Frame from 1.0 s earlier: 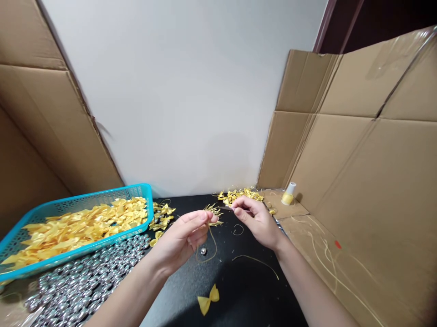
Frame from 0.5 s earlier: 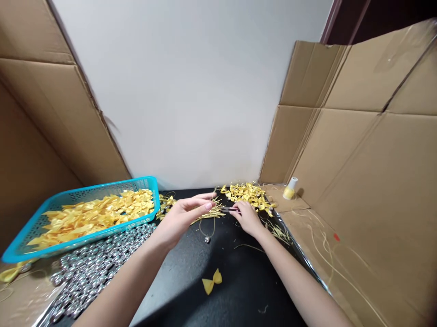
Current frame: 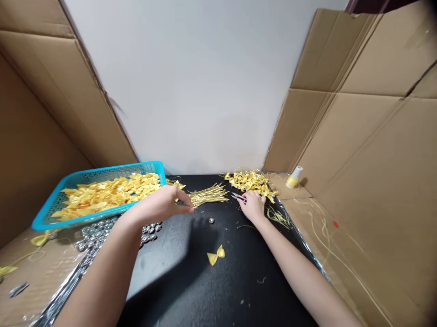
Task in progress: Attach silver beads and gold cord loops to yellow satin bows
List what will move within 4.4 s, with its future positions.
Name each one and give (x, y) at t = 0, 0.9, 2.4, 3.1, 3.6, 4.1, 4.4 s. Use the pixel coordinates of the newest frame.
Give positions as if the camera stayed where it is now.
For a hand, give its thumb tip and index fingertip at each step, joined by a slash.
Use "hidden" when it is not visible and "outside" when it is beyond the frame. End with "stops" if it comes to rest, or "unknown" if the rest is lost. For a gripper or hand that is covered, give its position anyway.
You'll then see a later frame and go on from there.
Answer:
yellow satin bow: (216, 255) (218, 255) (217, 193) (225, 194) (220, 201) (225, 191) (220, 196)
needle with yellow thread: (198, 212) (283, 214) (230, 202) (240, 222) (235, 224) (234, 211) (241, 237)
left hand: (195, 206)/(194, 210) (217, 249)/(217, 243) (214, 190)/(210, 194) (216, 192)/(212, 185) (211, 200)/(213, 201) (208, 190)/(208, 199) (223, 201)/(219, 215)
right hand: (240, 198)/(240, 200) (364, 154)/(365, 163) (228, 205)/(219, 207) (235, 192)/(231, 194) (227, 199)/(224, 203) (238, 208)/(226, 207) (229, 218)/(221, 212)

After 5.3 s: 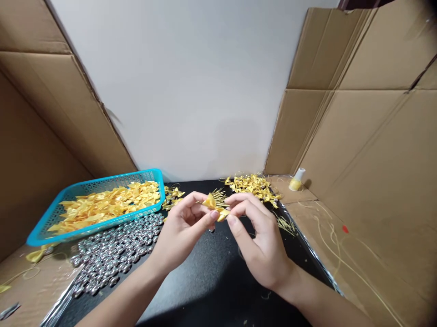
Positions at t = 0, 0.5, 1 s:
needle with yellow thread: (240, 253) (241, 256) (224, 223)
right hand: (234, 218)/(231, 228) (234, 214)/(229, 222) (233, 226)/(231, 241)

